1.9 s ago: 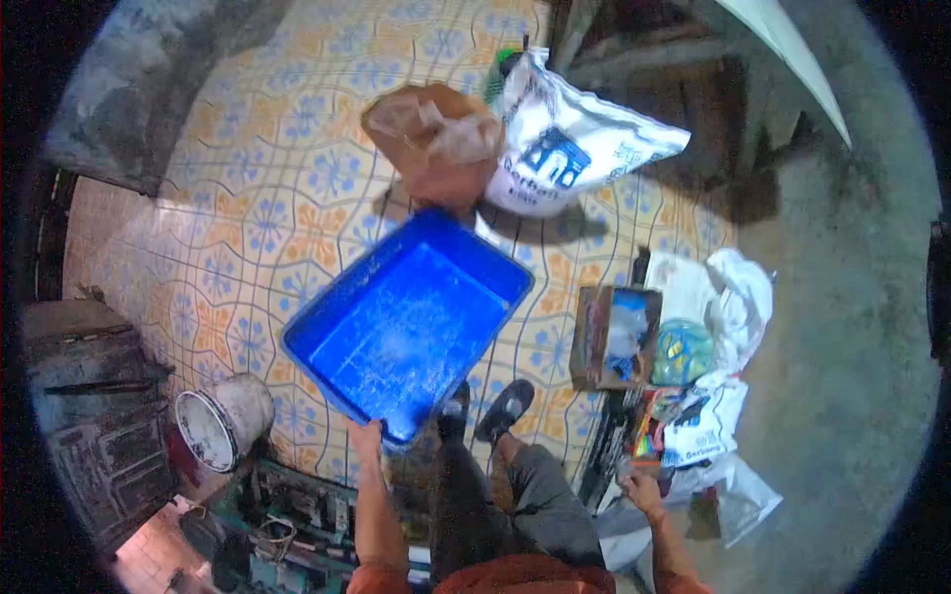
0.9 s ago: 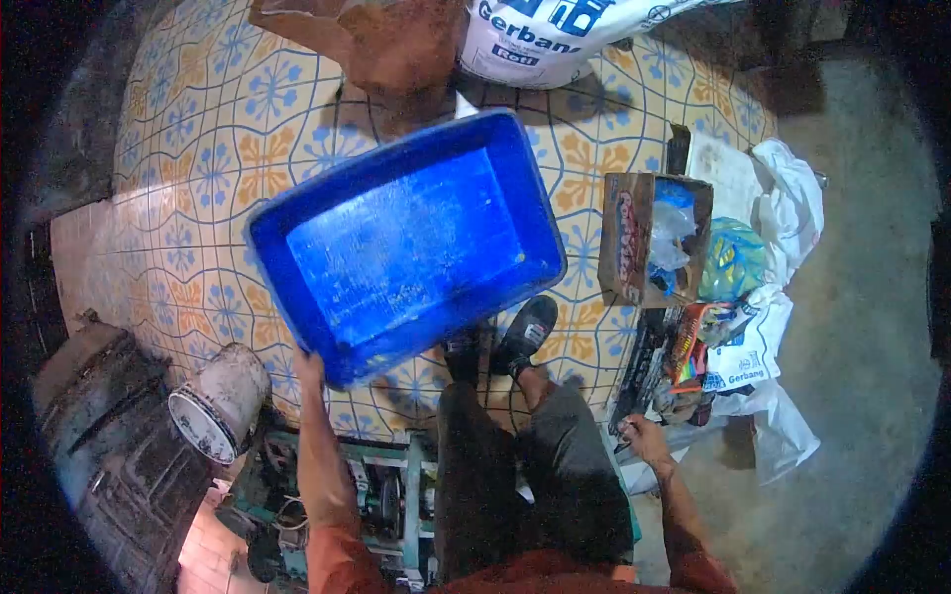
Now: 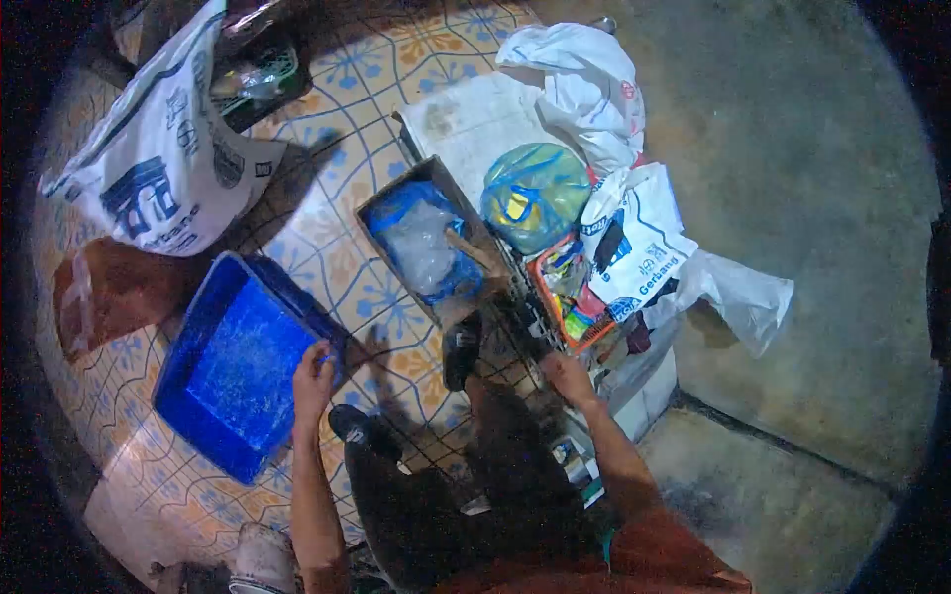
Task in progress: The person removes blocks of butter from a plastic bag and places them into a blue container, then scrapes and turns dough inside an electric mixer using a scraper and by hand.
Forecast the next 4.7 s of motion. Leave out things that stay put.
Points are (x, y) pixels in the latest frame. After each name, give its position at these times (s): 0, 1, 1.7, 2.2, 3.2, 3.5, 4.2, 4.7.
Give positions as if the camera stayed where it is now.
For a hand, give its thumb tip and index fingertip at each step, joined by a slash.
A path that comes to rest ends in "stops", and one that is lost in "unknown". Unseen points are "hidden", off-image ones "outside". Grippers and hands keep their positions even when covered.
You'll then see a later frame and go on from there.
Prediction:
blue plastic bag of butter: (535, 196) (541, 200) (536, 195) (542, 198) (549, 191) (544, 193) (549, 203) (497, 238)
yellow butter block: hidden hidden hidden hidden (538, 180) (527, 187) (544, 207) (291, 321)
yellow butter block: hidden hidden hidden hidden (531, 203) (538, 208) (567, 207) (441, 239)
left hand: (330, 355)/(325, 340) (495, 154)/(492, 152) (525, 186)/(529, 177) (559, 175)/(556, 165) (563, 165)/(564, 152) (556, 172)/(557, 160) (534, 214)/(554, 184) (298, 336)/(276, 309)
right hand: (547, 362)/(547, 359) (569, 269)/(589, 255) (554, 194)/(551, 189) (570, 191)/(581, 186) (546, 211)/(555, 193) (549, 213)/(564, 200) (561, 209)/(575, 199) (424, 256)/(427, 215)

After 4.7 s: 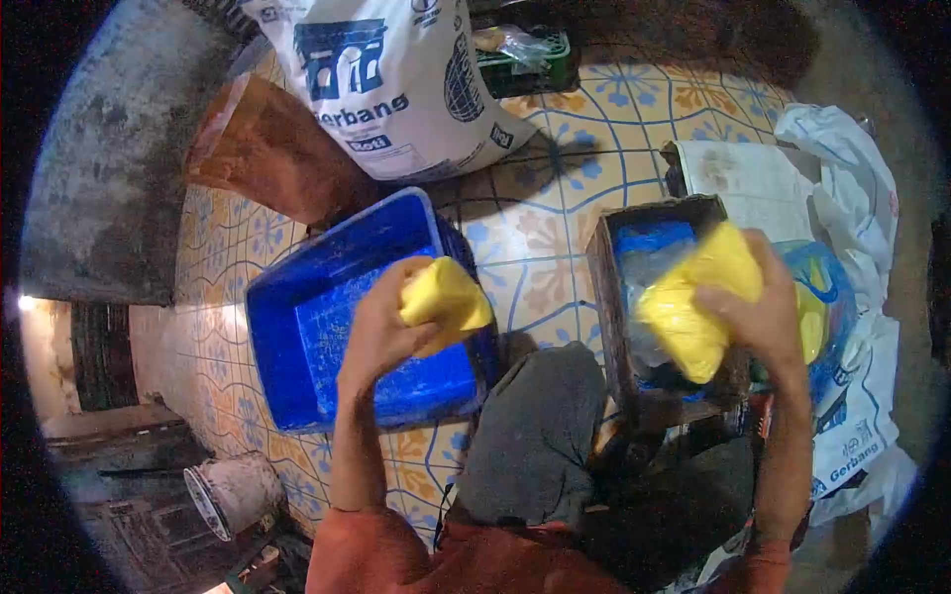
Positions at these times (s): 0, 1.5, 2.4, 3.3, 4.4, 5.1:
blue plastic bag of butter: (814, 309) (840, 319) (837, 292) (797, 313) (803, 313) (813, 320)
yellow butter block: (443, 301) (374, 329) stops
yellow butter block: (701, 301) (428, 282) stops
yellow butter block in loose clear wrap: hidden (787, 310) (852, 341) (420, 358) (606, 388) (606, 388)
left hand: (439, 320)/(430, 262) (811, 231)/(802, 225) (799, 387)/(797, 313) (395, 358)/(385, 345) (808, 265)/(832, 240) (830, 260)/(844, 238)
right hand: (702, 294)/(720, 236) (765, 311)/(778, 302) (852, 370)/(855, 339) (827, 320)/(828, 318) (794, 334)/(806, 312) (804, 338)/(811, 328)

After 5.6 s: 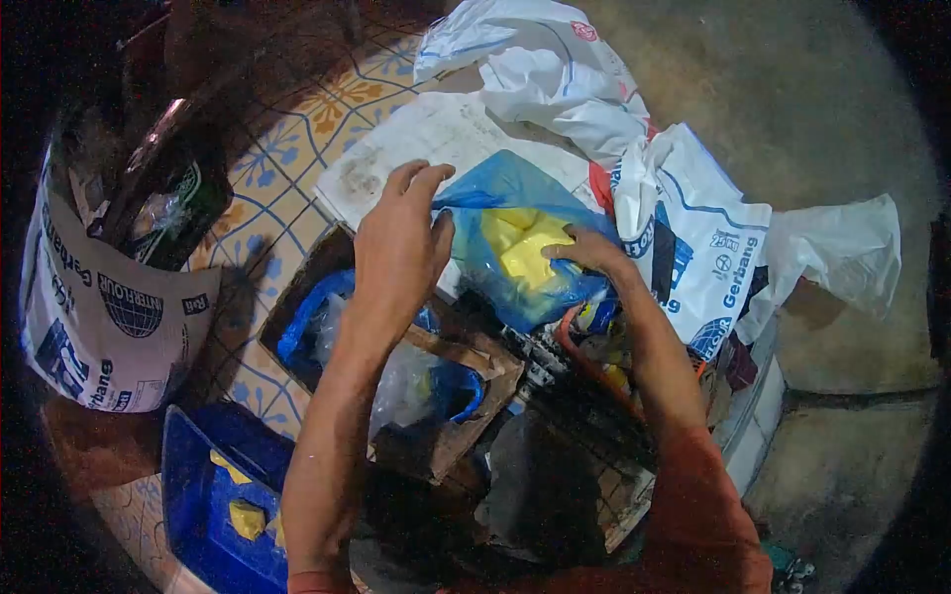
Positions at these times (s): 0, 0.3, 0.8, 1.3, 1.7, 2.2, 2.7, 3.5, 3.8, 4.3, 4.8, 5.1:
left hand: (442, 209)/(448, 168) (571, 282)/(584, 261) (526, 294)/(503, 245) (532, 279)/(518, 250) (500, 292)/(512, 268) (512, 228)/(511, 228) (505, 227)/(492, 208) (484, 221)/(481, 216) (484, 246)/(483, 226) (499, 252)/(491, 228) (497, 242)/(496, 223) (528, 275)/(527, 248)
right hand: (545, 252)/(567, 229) (548, 231)/(553, 227) (556, 250)/(558, 235) (551, 276)/(551, 251) (568, 254)/(562, 235) (543, 238)/(555, 227) (601, 206)/(601, 202) (540, 246)/(545, 248) (540, 237)/(542, 245) (542, 265)/(540, 255) (552, 327)/(559, 322) (550, 286)/(561, 256)

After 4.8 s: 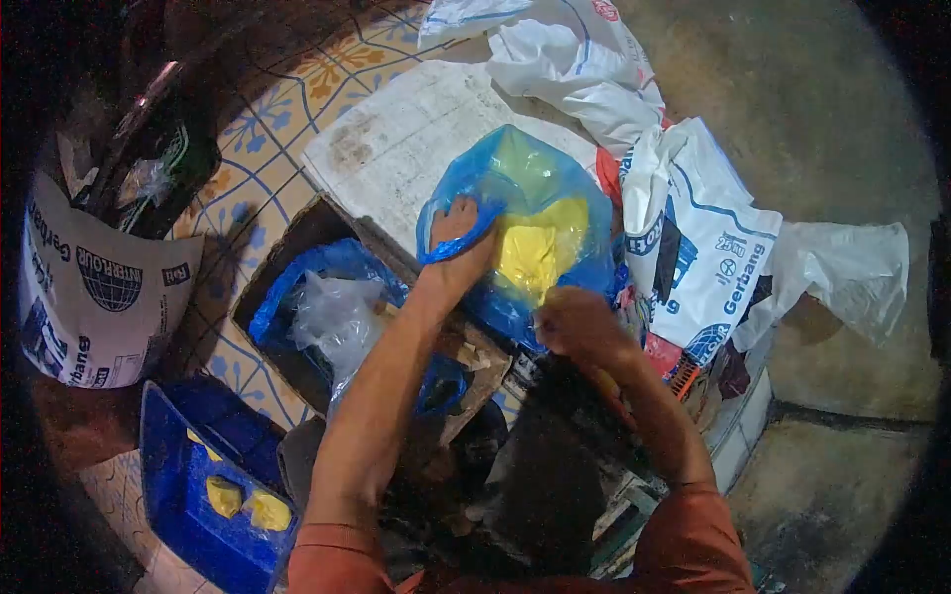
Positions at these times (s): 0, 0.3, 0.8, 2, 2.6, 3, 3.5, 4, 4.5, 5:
blue plastic bag of butter: (520, 235) (524, 227) (522, 226) (536, 225) (527, 217) (533, 218) (555, 203) (495, 236) (488, 225) (488, 225)
small scrap of butter: hidden hidden hidden hidden hidden hidden hidden (345, 291) (217, 515) hidden
left hand: (492, 225)/(492, 204) (523, 263)/(524, 233) (496, 275)/(504, 268) (515, 247)/(510, 227) (497, 267)/(503, 233) (471, 347)/(464, 292) (250, 507)/(237, 496) (259, 523)/(244, 522) (222, 507)/(224, 511) (230, 518)/(232, 515)
right hand: (544, 321)/(552, 316) (546, 277)/(561, 245) (533, 276)/(552, 241) (532, 280)/(548, 250) (523, 274)/(541, 258) (525, 284)/(539, 267) (557, 255)/(564, 258) (334, 299)/(352, 281) (219, 522)/(217, 508) (262, 506)/(262, 499)

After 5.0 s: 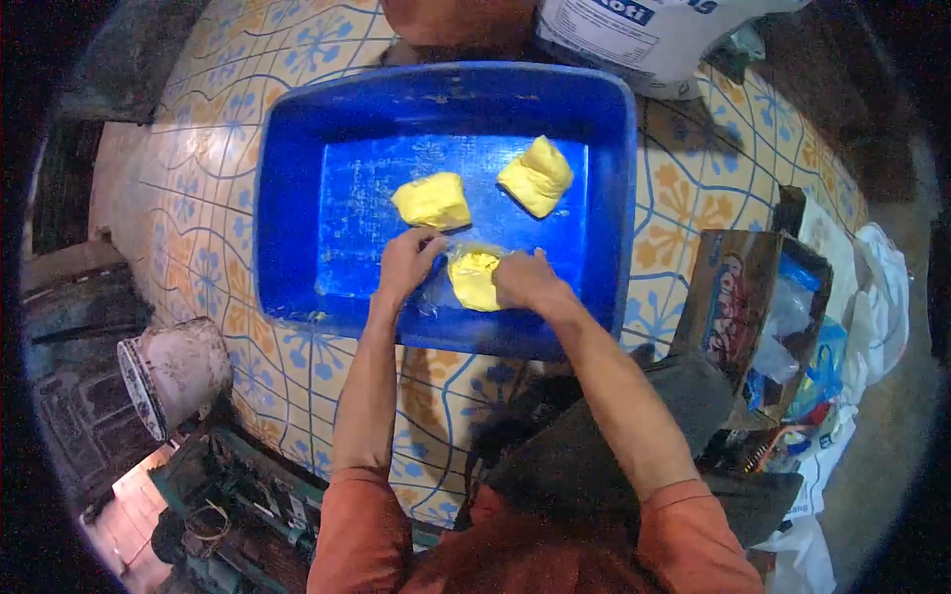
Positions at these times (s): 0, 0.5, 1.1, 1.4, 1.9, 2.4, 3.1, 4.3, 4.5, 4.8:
yellow butter block in loose clear wrap: (477, 279) (497, 284) stops
left hand: (442, 236)/(437, 233) (405, 226)/(400, 228) (691, 270)/(690, 250) (844, 369)/(845, 359) (811, 387)/(809, 379) (818, 395)/(824, 395) (798, 377)/(824, 357) (809, 367)/(821, 352) stops
right hand: (507, 278)/(505, 269) (805, 279)/(801, 275) (858, 386)/(863, 379) (842, 383)/(830, 383) (826, 431)/(829, 430) (785, 415)/(791, 416) (799, 410)/(799, 410) (794, 394)/(804, 395) (792, 395)/(800, 394) (810, 395)/(805, 395)

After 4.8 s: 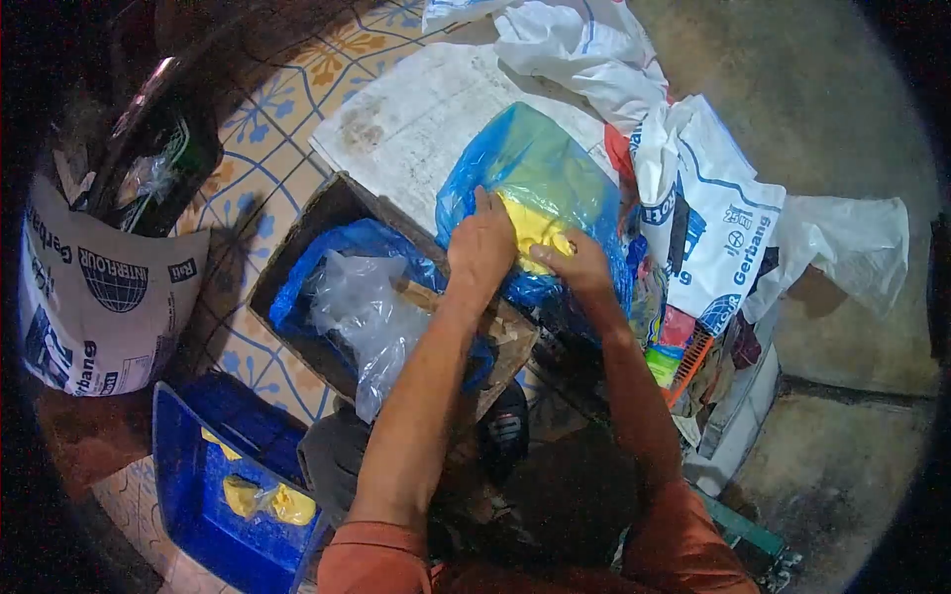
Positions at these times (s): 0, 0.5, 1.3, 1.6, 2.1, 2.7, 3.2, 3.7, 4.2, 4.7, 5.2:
yellow butter block in loose clear wrap: (291, 505) (291, 505) (273, 518) (288, 508) (287, 506) (292, 502) (292, 502) hidden hidden hidden hidden
left hand: (495, 222)/(487, 192) (503, 241)/(498, 197) (266, 544)/(258, 542) (265, 541)/(260, 541) (267, 539)/(264, 539) (272, 535)/(269, 533) (300, 581)/(285, 555) outside unknown
right hand: (533, 247)/(545, 238) (566, 242)/(560, 242) (256, 510)/(248, 500) (297, 501)/(283, 494) (281, 496)/(289, 487) (186, 466)/(189, 456) (734, 458)/(728, 449) unknown

